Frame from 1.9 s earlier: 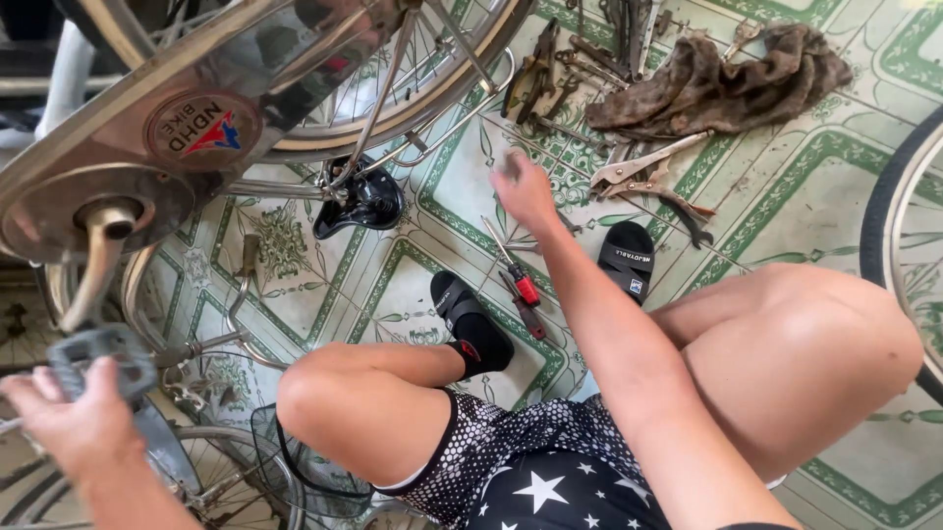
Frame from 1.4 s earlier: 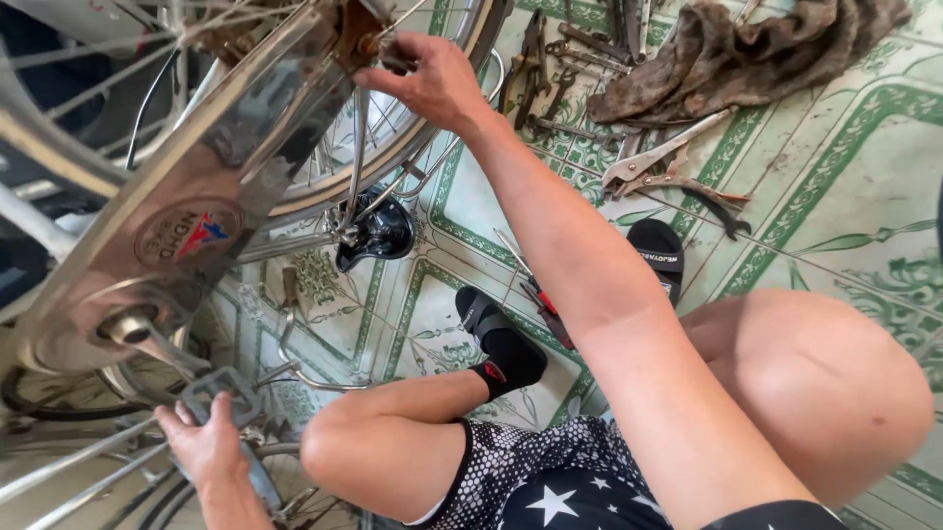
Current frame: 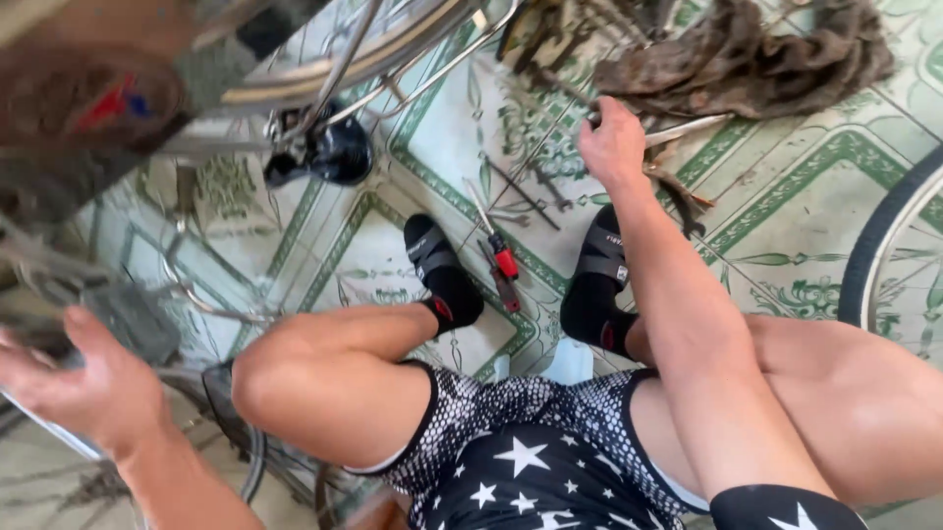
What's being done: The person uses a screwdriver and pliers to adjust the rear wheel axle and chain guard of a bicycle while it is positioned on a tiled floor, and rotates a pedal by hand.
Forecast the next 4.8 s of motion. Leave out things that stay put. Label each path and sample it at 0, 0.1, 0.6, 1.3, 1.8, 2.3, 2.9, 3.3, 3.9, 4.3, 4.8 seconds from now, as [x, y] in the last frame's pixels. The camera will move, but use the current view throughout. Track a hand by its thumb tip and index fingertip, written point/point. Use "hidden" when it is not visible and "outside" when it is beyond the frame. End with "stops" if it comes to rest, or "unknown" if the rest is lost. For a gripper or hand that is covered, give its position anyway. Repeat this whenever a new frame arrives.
bright red-handled screwdriver: [500, 253] [500, 253] [508, 243] hidden hidden hidden [569, 200] stops
black open-end wrench: [682, 208] [682, 208] [682, 208] [682, 208] [682, 208] [682, 208] [682, 208] [730, 123] [728, 138] [770, 119] [659, 135]
dirty brown rag: [744, 66] [744, 66] [744, 66] hidden hidden hidden [767, 30] outside stops
left hand: [80, 322]/[11, 326] [78, 319]/[25, 316] [325, 229]/[283, 197] [234, 489]/[190, 471] [311, 473]/[315, 456] [406, 399]/[370, 397] [249, 370]/[271, 376] [458, 207]/[437, 171] [512, 223]/[513, 175] [501, 223]/[504, 174] [490, 233]/[488, 186]
right hand: [583, 123]/[596, 113] [563, 133]/[573, 124] [530, 248]/[546, 235] [576, 163]/[597, 155] [626, 131]/[644, 127] [656, 139]/[669, 135] [816, 40]/[837, 30] [735, 135]/[755, 114] [717, 169]/[746, 151] [777, 149]/[786, 144] [669, 110]/[673, 101]

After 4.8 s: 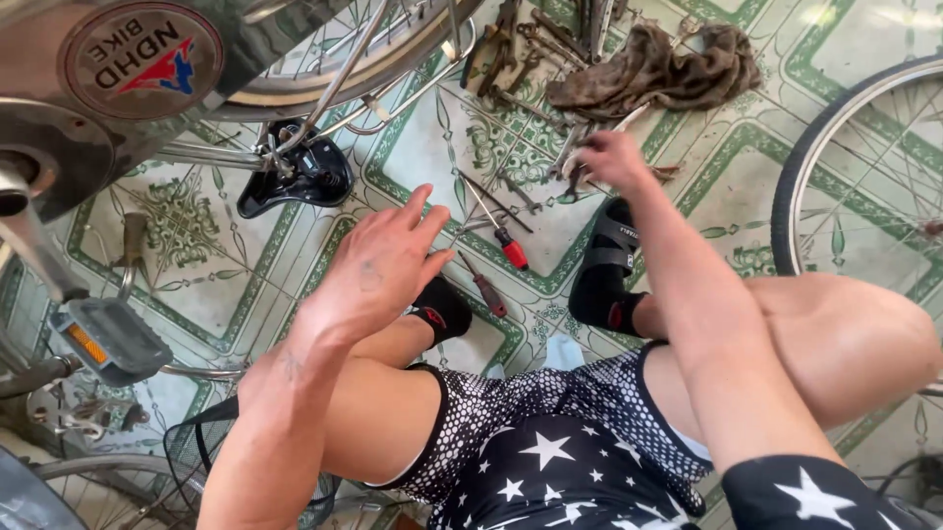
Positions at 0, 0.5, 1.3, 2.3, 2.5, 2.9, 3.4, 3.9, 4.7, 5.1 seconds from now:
black open-end wrench: [576, 174] [531, 201] stops
slim steel wrench: [528, 107] [528, 107] [474, 133] [395, 57] [381, 36] [366, 8] [377, 10] outside stops
left hand: [445, 256]/[439, 214] [412, 245]/[401, 208] [418, 222]/[396, 167] [407, 159]/[374, 134] [412, 149]/[374, 114] [409, 149]/[369, 117] [404, 129]/[353, 69] [360, 93]/[346, 79] [370, 70]/[366, 84] [361, 57]/[352, 80]
right hand: [581, 153]/[583, 147] [541, 159]/[547, 149] [518, 142]/[513, 137] [399, 18]/[383, 38] outside/[375, 11] outside outside outside/[397, 21] outside/[387, 11] outside/[368, 11]

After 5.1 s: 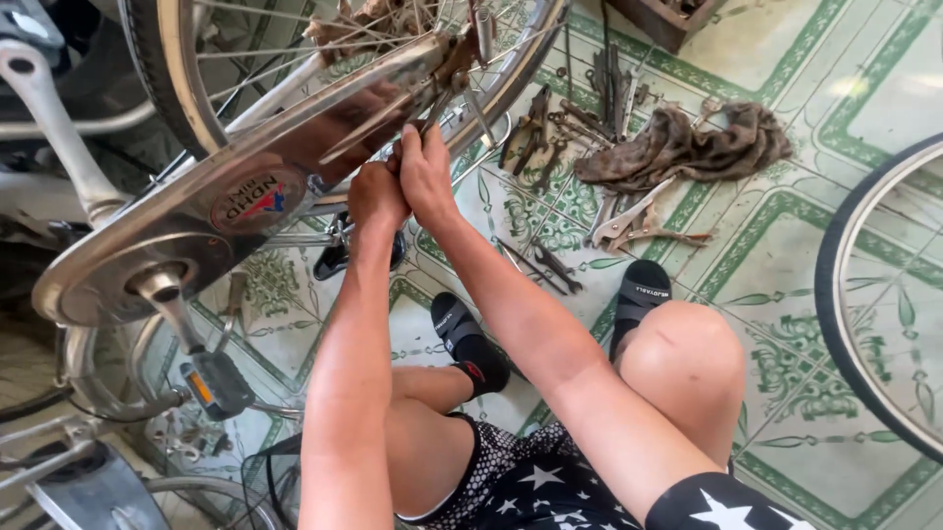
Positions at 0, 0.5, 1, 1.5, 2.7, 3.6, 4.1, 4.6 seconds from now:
slim steel wrench: [439, 106] [440, 107] [440, 117] [435, 122] [436, 140] [444, 127] stops
left hand: [405, 166]/[399, 182] [407, 167]/[413, 190] [410, 175]/[411, 187] [407, 193]/[394, 187] [435, 210]/[412, 193] [434, 181]/[436, 194] [442, 179]/[441, 185] [444, 177]/[447, 174]
right hand: [410, 126]/[408, 138] [414, 125]/[416, 133] [414, 135]/[416, 134] [409, 137]/[407, 147] [425, 163]/[408, 160] [422, 146]/[420, 155] [432, 142]/[429, 153] [430, 147]/[441, 138]

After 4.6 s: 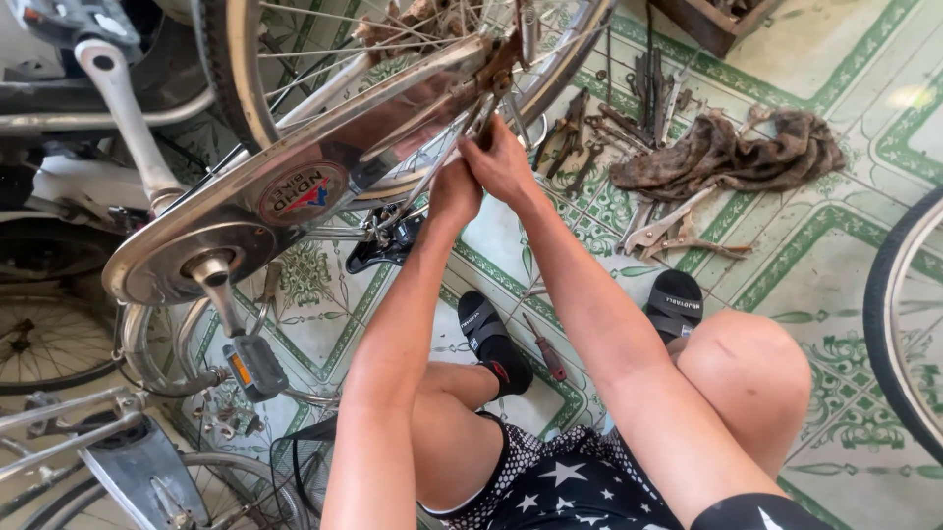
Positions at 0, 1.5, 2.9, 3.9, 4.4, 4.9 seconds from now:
slim steel wrench: [483, 118] [479, 136] [528, 141] [491, 136] [495, 149] [494, 149]
left hand: [476, 172]/[478, 169] [470, 192]/[459, 151] [492, 158]/[492, 142] [462, 146]/[473, 149] [467, 163]/[476, 147] [462, 157]/[480, 162]
right hand: [466, 141]/[476, 132] [461, 166]/[453, 158] [521, 170]/[521, 163] [472, 147]/[466, 164] [480, 150]/[468, 169] [480, 150]/[468, 166]

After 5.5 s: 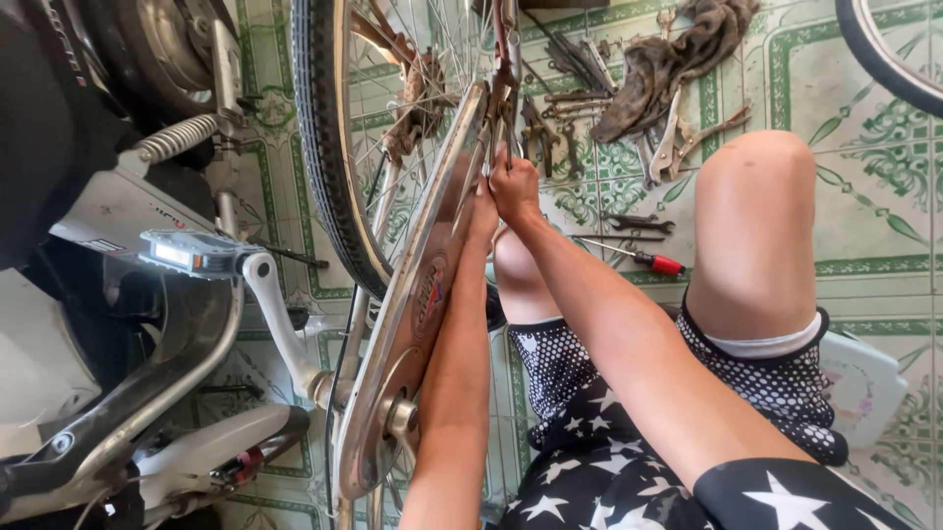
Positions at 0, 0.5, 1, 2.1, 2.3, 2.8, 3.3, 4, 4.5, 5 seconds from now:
slim steel wrench: [510, 144] [505, 152] [505, 160] [512, 155] [516, 151] [537, 153] [542, 151] [533, 143] stops
left hand: [485, 177]/[496, 186] [487, 186]/[481, 175] [477, 183]/[478, 175] [489, 196]/[479, 168] [496, 193]/[487, 165] [513, 227]/[497, 211] [506, 202]/[504, 201] [501, 200]/[498, 184] [502, 206]/[493, 205] [497, 181]/[496, 182]
right hand: [499, 145]/[496, 173] [494, 154]/[494, 180] [492, 167]/[501, 171] [493, 169]/[502, 182] [502, 160]/[509, 176] [521, 164]/[543, 170] [552, 168]/[557, 179] [534, 161]/[534, 162] [529, 155]/[534, 156] [516, 160]/[526, 161]

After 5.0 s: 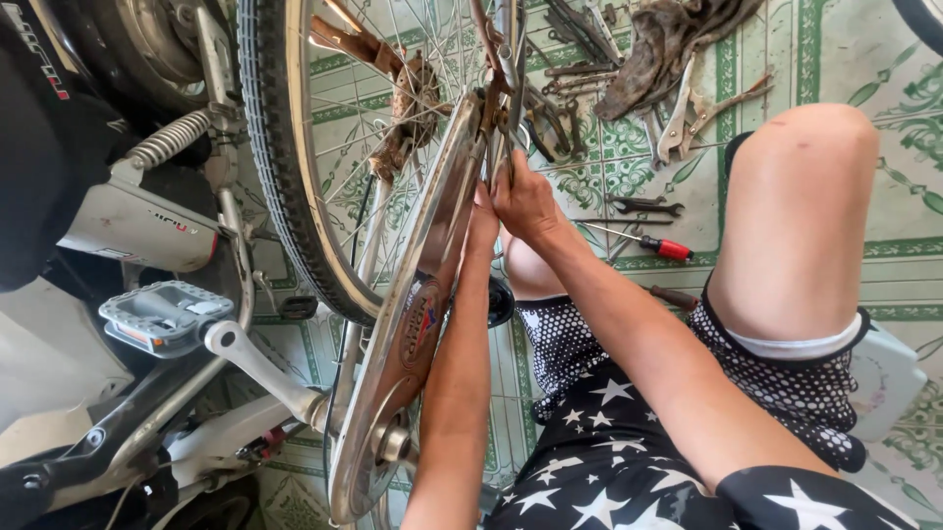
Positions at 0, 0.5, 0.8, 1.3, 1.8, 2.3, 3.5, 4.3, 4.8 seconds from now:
slim steel wrench: [510, 153] [523, 173] [518, 172] [518, 148] [523, 128] [583, 100] [649, 143] [660, 145] [665, 134]
dirty brown rag: [670, 47] [670, 47] [670, 47] [670, 47] [670, 47] [670, 47] [670, 47] [670, 47] outside
left hand: [480, 184]/[481, 180] [491, 181]/[479, 165] [490, 184]/[476, 165] [495, 191]/[482, 174] [484, 167]/[483, 165] [491, 180]/[509, 191] [474, 211]/[491, 207] [505, 180]/[492, 182] [615, 265]/[575, 256]
right hand: [495, 174]/[507, 172] [507, 163]/[509, 181] [501, 167]/[506, 183] [496, 165]/[505, 173] [516, 147]/[524, 171] [600, 141]/[618, 152] [643, 195]/[653, 191] [670, 183]/[679, 167] [721, 4]/outside

